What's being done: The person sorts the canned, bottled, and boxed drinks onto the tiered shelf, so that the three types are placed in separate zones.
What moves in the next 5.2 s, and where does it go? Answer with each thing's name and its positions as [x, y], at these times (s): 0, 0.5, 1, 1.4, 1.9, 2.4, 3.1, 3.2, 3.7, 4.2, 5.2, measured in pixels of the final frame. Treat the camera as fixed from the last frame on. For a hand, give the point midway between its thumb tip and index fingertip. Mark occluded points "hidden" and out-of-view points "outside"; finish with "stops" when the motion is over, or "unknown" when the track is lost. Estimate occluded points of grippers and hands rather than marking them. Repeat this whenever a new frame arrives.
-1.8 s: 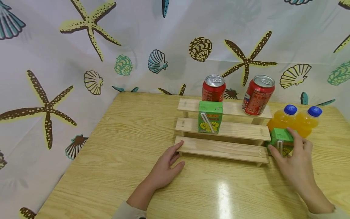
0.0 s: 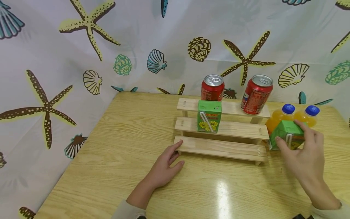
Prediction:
green drink carton with straw: [287, 136] [289, 131] [292, 129] [288, 125] [276, 121] [265, 121] [257, 119] stops
right hand: [267, 128] [271, 124] [273, 121] [268, 118] [257, 114] [246, 113] [237, 111] [237, 111] [235, 111] [240, 113] [253, 124]

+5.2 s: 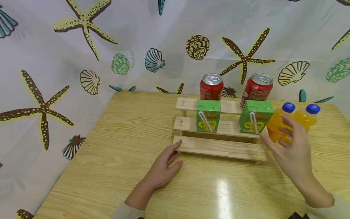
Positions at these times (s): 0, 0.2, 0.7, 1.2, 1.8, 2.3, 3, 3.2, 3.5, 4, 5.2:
right hand: [252, 123] [253, 125] [255, 130] [259, 133] [265, 133] [269, 132] [276, 132] [278, 130] [280, 128] [281, 125] [282, 120]

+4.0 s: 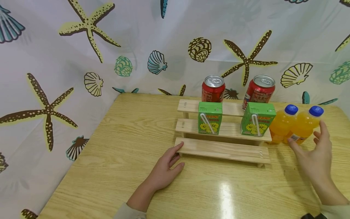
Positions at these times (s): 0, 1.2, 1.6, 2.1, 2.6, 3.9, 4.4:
orange drink bottle with blue cap: [304, 125] [304, 126] [304, 126] [308, 128] [311, 132] [306, 143] [301, 146]
right hand: [284, 128] [285, 122] [285, 122] [289, 124] [291, 129] [286, 137] [281, 139]

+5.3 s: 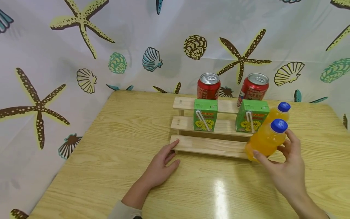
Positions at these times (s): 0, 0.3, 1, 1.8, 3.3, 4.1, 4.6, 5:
orange drink bottle with blue cap: [266, 141] [258, 139] [240, 137] [219, 137] [203, 132] stops
right hand: [249, 136] [242, 135] [224, 133] [206, 134] [190, 129] [195, 130] [202, 133] [208, 134]

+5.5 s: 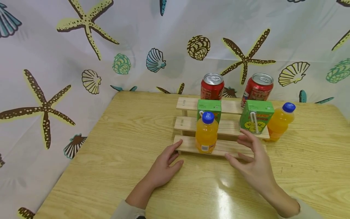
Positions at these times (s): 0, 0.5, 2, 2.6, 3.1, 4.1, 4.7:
right hand: [219, 138] [228, 141] [266, 130] [271, 122] [269, 119] [263, 118] [266, 118]

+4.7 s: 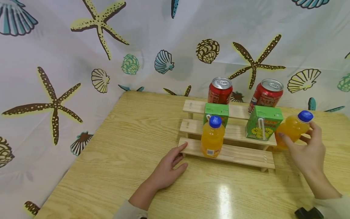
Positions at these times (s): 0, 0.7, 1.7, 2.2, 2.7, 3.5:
orange drink bottle with blue cap: [293, 129] [298, 138] [293, 148] [285, 147] [276, 145] [264, 144]
right hand: [273, 124] [278, 131] [274, 139] [265, 139] [257, 138] [246, 137]

